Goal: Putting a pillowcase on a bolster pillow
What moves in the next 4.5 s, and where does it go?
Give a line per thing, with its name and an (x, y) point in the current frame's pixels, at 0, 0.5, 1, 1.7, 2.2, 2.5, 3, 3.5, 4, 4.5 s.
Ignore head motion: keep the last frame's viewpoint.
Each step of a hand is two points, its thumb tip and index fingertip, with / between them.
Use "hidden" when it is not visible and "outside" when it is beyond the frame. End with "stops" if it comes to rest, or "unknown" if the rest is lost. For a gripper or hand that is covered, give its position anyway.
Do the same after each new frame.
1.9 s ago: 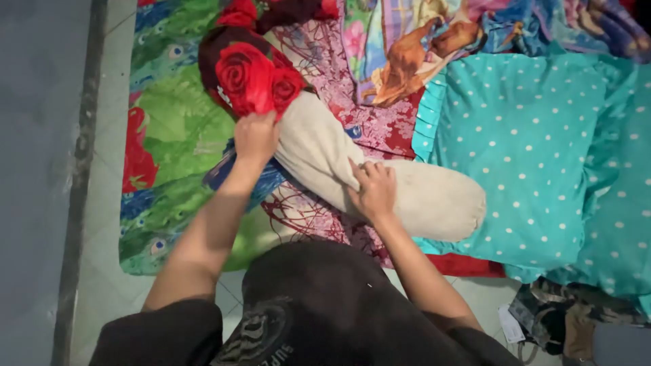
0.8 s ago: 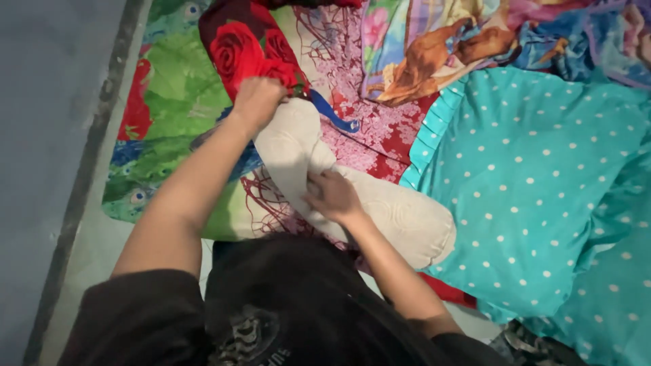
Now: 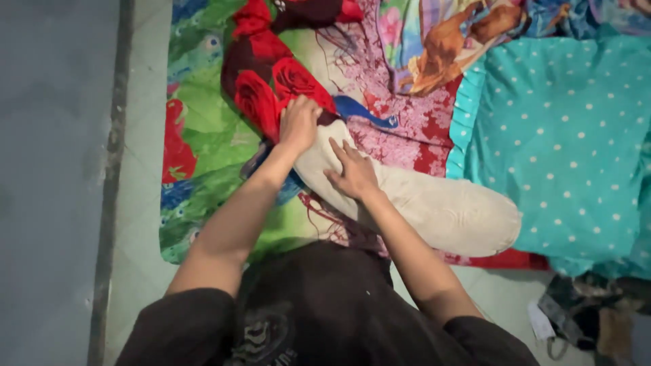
off-white bolster pillow: (336, 168) (349, 172) (346, 155) (348, 164) (365, 141) (355, 145) (339, 162) (348, 163) (357, 159) (407, 154)
red rose-print pillowcase: (262, 66) (263, 77) (238, 71) (254, 64) (270, 59) (265, 64) (259, 71) (283, 60) (288, 63) (330, 76)
left hand: (320, 111)/(317, 112) (330, 129)/(328, 130) (307, 122)/(305, 125) (339, 126)/(337, 98) (360, 74)/(362, 68) (341, 103)/(335, 86) (332, 107)/(327, 106) (354, 129)/(351, 130) (346, 127)/(346, 121) (310, 117)/(303, 104)
right hand: (325, 174)/(331, 137) (323, 162)/(318, 142) (312, 154)/(307, 133) (353, 146)/(354, 130) (404, 131)/(397, 107) (377, 158)/(361, 142) (351, 172)/(353, 126) (320, 155)/(324, 147) (350, 144)/(345, 131) (420, 147)/(420, 115)

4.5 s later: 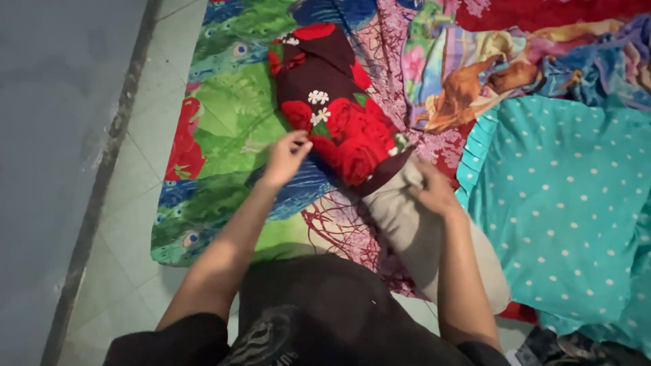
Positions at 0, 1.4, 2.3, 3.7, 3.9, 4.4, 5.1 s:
off-white bolster pillow: (397, 193) outside outside (300, 49) (300, 49) hidden hidden
red rose-print pillowcase: (334, 110) outside (299, 58) (341, 122) (353, 132) (355, 143) (336, 116)
right hand: (409, 188)/(413, 158) outside (353, 2)/outside (350, 189)/(349, 191) (357, 197)/(369, 188) (406, 183)/(396, 179) (377, 164)/(385, 147)

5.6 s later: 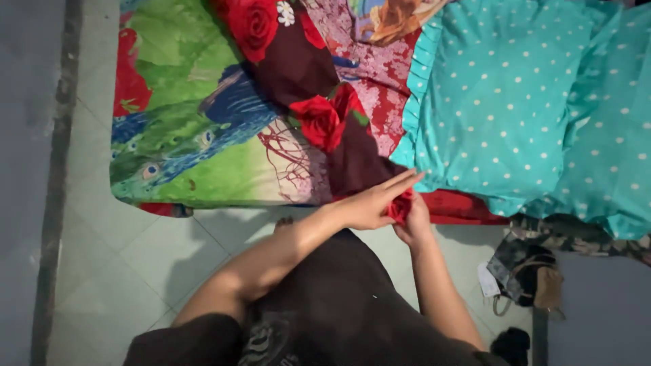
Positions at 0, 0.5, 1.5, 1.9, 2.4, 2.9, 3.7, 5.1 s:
red rose-print pillowcase: (310, 97) (291, 103) (291, 87) (291, 90) (289, 94) (286, 101) (293, 96) (261, 89)
left hand: (396, 223)/(420, 174) (346, 171)/(334, 153) (331, 92)/(332, 88) (288, 118)/(298, 117) (261, 121)/(259, 92) (271, 164)/(270, 125) (278, 92)/(288, 75) (259, 133)/(272, 130)
right hand: (405, 188)/(393, 183) (366, 184)/(365, 178) (440, 147)/(443, 131) (418, 131)/(402, 124) (363, 152)/(357, 133) (369, 148)/(362, 115) (358, 132)/(359, 102) (327, 133)/(326, 111)

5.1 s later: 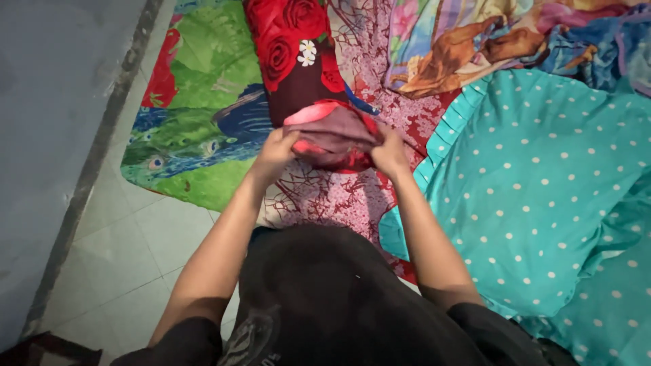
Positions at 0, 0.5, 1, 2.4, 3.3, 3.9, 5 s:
red rose-print pillowcase: (310, 91) (317, 92) (314, 90) (309, 87) (310, 82) (306, 73) (304, 65)
left hand: (297, 129)/(309, 131) (320, 157)/(300, 138) (320, 132)/(297, 137) (307, 117)/(299, 109) (320, 135)/(329, 125) (320, 129)/(325, 122) (325, 119)/(313, 97)
right hand: (359, 147)/(363, 127) (374, 132)/(363, 121) (355, 152)/(359, 116) (352, 143)/(355, 121) (353, 131)/(348, 108) (331, 146)/(329, 133) (336, 113)/(338, 103)

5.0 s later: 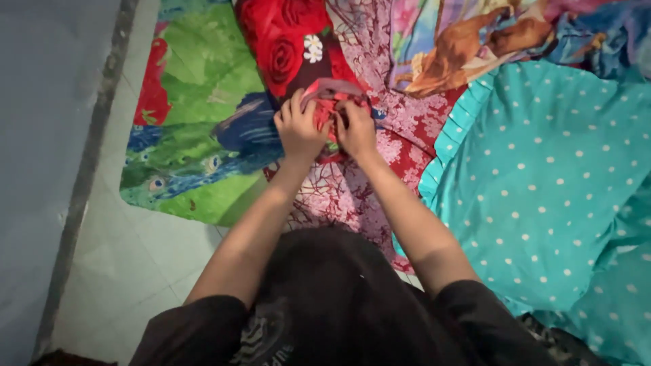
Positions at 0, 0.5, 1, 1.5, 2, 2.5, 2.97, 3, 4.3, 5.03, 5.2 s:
off-white bolster pillow: (273, 5) (276, 3) (271, 6) (276, 9) outside outside outside outside (274, 1) (272, 6) (270, 1)
red rose-print pillowcase: (305, 71) (305, 70) (300, 72) (303, 77) (304, 59) (304, 38) (303, 40) (303, 40) (307, 70) stops
left hand: (329, 124)/(316, 103) (316, 125)/(327, 109) (323, 124)/(310, 113) (319, 126)/(318, 119) (330, 114)/(326, 110) (301, 89)/(297, 70) (300, 88)/(303, 68) (300, 90)/(303, 70) (328, 130)/(339, 104) (334, 140)/(347, 96) (332, 142)/(349, 101)
right hand: (340, 117)/(341, 107) (349, 119)/(345, 111) (330, 139)/(335, 115) (342, 141)/(345, 127) (350, 122)/(346, 106) (325, 84)/(326, 61) (330, 93)/(320, 80) (328, 94)/(318, 80) (352, 134)/(349, 116) (339, 134)/(342, 123) (333, 136)/(341, 121)

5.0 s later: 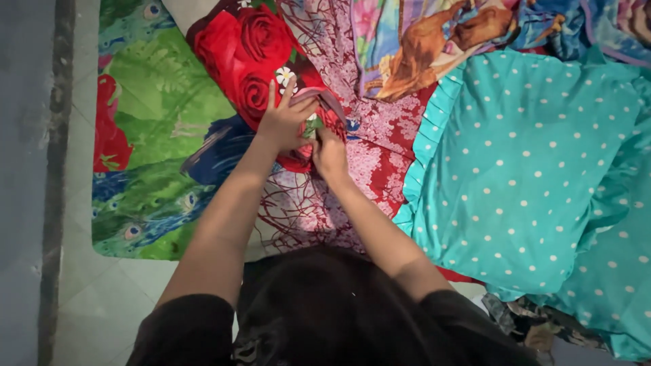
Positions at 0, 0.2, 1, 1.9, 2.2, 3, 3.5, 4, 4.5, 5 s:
off-white bolster pillow: (226, 22) (223, 18) (200, 6) outside (211, 12) (197, 21) (213, 20) (243, 23) (244, 28) outside
red rose-print pillowcase: (275, 83) (272, 80) (276, 68) (282, 69) (297, 88) (300, 112) (294, 103) (306, 95) (317, 103) (315, 86)
left hand: (310, 146)/(317, 101) (308, 149)/(319, 107) (218, 60)/(214, 59) (174, 39)/(169, 42) (193, 57)/(185, 54) (155, 44)/(161, 51) (185, 27)/(179, 26) (266, 43)/(258, 39) (244, 16)/(237, 21) (227, 16)/(220, 4)
right hand: (314, 140)/(315, 129) (308, 143)/(314, 127) (333, 117)/(332, 111) (381, 121)/(381, 117) (387, 139)/(385, 135) (423, 167)/(419, 161) (396, 159)/(396, 157) (370, 146)/(381, 132) (389, 149)/(390, 145) (412, 145)/(409, 135)

